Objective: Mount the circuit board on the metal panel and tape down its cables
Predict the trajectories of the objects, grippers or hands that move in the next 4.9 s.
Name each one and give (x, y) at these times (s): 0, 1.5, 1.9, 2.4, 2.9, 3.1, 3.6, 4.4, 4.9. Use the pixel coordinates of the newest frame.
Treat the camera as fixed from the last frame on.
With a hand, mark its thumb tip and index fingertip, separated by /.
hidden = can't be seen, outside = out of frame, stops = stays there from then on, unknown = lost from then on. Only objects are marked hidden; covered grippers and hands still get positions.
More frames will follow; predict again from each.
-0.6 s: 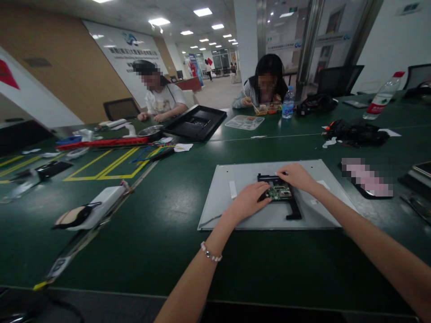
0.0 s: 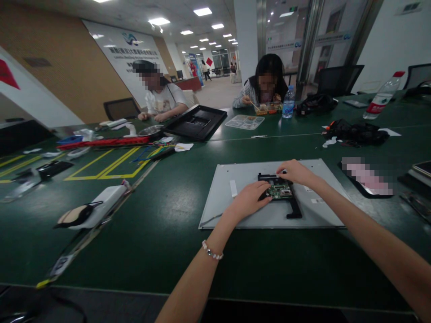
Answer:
long white tape strip: (234, 188) (234, 188) (229, 182) (234, 194) (245, 193) (244, 194) (245, 194) (246, 197) (247, 199)
small white tape piece: (284, 172) (270, 172) (265, 173) stops
left hand: (272, 199)/(274, 187) (264, 190)/(265, 177) (231, 181)/(235, 174) (233, 184)/(235, 186) (239, 184)/(240, 185) (239, 187)/(240, 187) (240, 191)/(246, 191) stops
right hand: (280, 174)/(277, 176) (269, 176)/(265, 174) (278, 178)/(272, 176) (286, 185)/(278, 181) (269, 198)/(258, 187) (258, 206)/(248, 200) (253, 205)/(249, 205) (252, 208)/(248, 206) (248, 225)/(246, 209)

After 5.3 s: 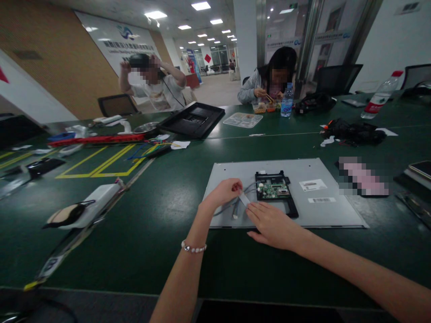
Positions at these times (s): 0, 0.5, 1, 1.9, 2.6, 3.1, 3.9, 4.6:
long white tape strip: (244, 199) (244, 199) (241, 196) (238, 193) (232, 187) stops
small white tape piece: (263, 172) (263, 172) (271, 170) (287, 166) (294, 175) (293, 172) (266, 172) (263, 171)
left hand: (238, 192)/(242, 191) (238, 192)/(241, 190) (233, 183)/(235, 180) (234, 190)/(237, 186) (226, 179)/(230, 173) (271, 201)/(273, 185) (269, 199)/(271, 186) (269, 198)/(271, 184)
right hand: (248, 233)/(245, 212) (249, 231)/(246, 217) (269, 173)/(264, 168) (285, 166)/(280, 167) (298, 179)/(293, 174) (298, 174)/(292, 174) (265, 172)/(261, 174) (263, 170)/(264, 175)

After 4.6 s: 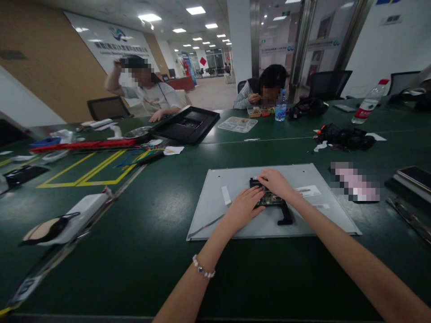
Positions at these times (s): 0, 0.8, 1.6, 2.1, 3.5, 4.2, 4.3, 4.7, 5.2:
long white tape strip: (226, 195) hidden (227, 196) (234, 199) (237, 203) (240, 206) stops
left hand: (264, 208)/(266, 193) (243, 186)/(245, 178) (222, 185)/(225, 185) (229, 190)/(231, 190) (234, 201)/(239, 200) (239, 204)/(240, 199) (239, 204)/(240, 199) (237, 202)/(239, 199) (234, 200)/(239, 199)
right hand: (258, 178)/(259, 183) (259, 179)/(257, 180) (262, 174)/(258, 175) (245, 207)/(240, 210) (249, 212)/(242, 216) (241, 248)/(239, 227) (242, 247)/(238, 224) (245, 245)/(241, 227) (247, 247)/(243, 229)

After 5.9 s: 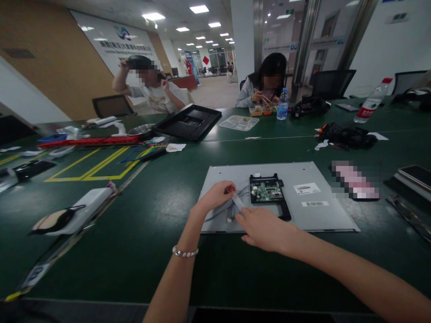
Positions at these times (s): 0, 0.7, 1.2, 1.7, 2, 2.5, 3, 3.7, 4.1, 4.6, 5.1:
long white tape strip: (238, 202) (237, 201) (233, 197) (235, 195) (235, 195) hidden hidden (239, 198) (234, 191) (227, 183) (223, 184)
small white tape piece: (257, 175) (257, 175) (257, 175) (257, 175) (257, 175) (257, 175) (257, 173) (293, 166) stops
left hand: (232, 195)/(236, 193) (230, 190)/(234, 190) (223, 187)/(226, 177) (224, 190)/(225, 179) (232, 181)/(229, 169) (261, 194)/(262, 182) (249, 190)/(248, 184) (236, 185)/(234, 183) (225, 183)/(229, 183) (223, 179)/(224, 171) (261, 196)/(262, 185)
right hand: (243, 239)/(238, 219) (249, 243)/(241, 217) (293, 193)/(290, 180) (294, 191)/(290, 179) (295, 191)/(292, 179) (295, 183)/(289, 171) (257, 175)/(253, 171) (293, 164)/(290, 166) (299, 168)/(296, 167) stops

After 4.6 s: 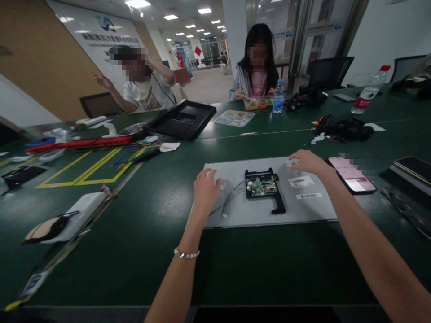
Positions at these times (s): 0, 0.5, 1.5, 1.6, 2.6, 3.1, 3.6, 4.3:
long white tape strip: (221, 184) (217, 185) (217, 185) (217, 185) (217, 185) (218, 186) (218, 186) (229, 191)
small white tape piece: (291, 162) (292, 163) (269, 171) (268, 171) (269, 169) (271, 169) (270, 169) hidden
left hand: (218, 179)/(218, 171) (256, 196)/(257, 184) (255, 198)/(255, 182) (255, 198)/(256, 182) (256, 197)/(256, 182) (210, 178)/(212, 172) (211, 185)/(213, 179) (225, 183)/(225, 185)
right hand: (292, 167)/(290, 161) (291, 166)/(289, 164) (269, 170)/(265, 172) (269, 171)/(264, 173) (266, 172)/(263, 172) (266, 171)/(263, 172) (265, 170)/(263, 170) (250, 187)/(238, 180)

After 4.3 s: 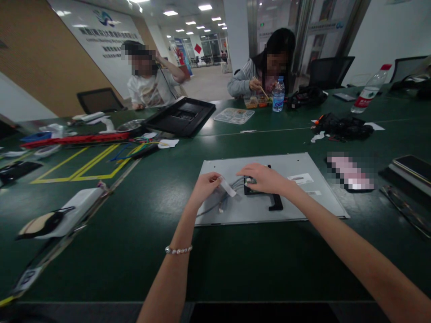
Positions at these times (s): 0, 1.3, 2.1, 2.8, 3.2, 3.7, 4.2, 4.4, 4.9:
long white tape strip: (228, 188) (230, 193) (229, 194) (230, 194) (228, 193) (227, 192) (228, 190) (224, 186) (217, 188)
small white tape piece: hidden (263, 168) (263, 168) (269, 169) (270, 169) (288, 159) (284, 169) stops
left hand: (223, 180)/(224, 182) (224, 189)/(228, 189) (226, 184)/(229, 185) (229, 183)/(233, 183) (226, 180)/(230, 180) (220, 179)/(223, 179) (223, 182)/(224, 179) (219, 182)/(224, 181) (210, 178)/(217, 178)

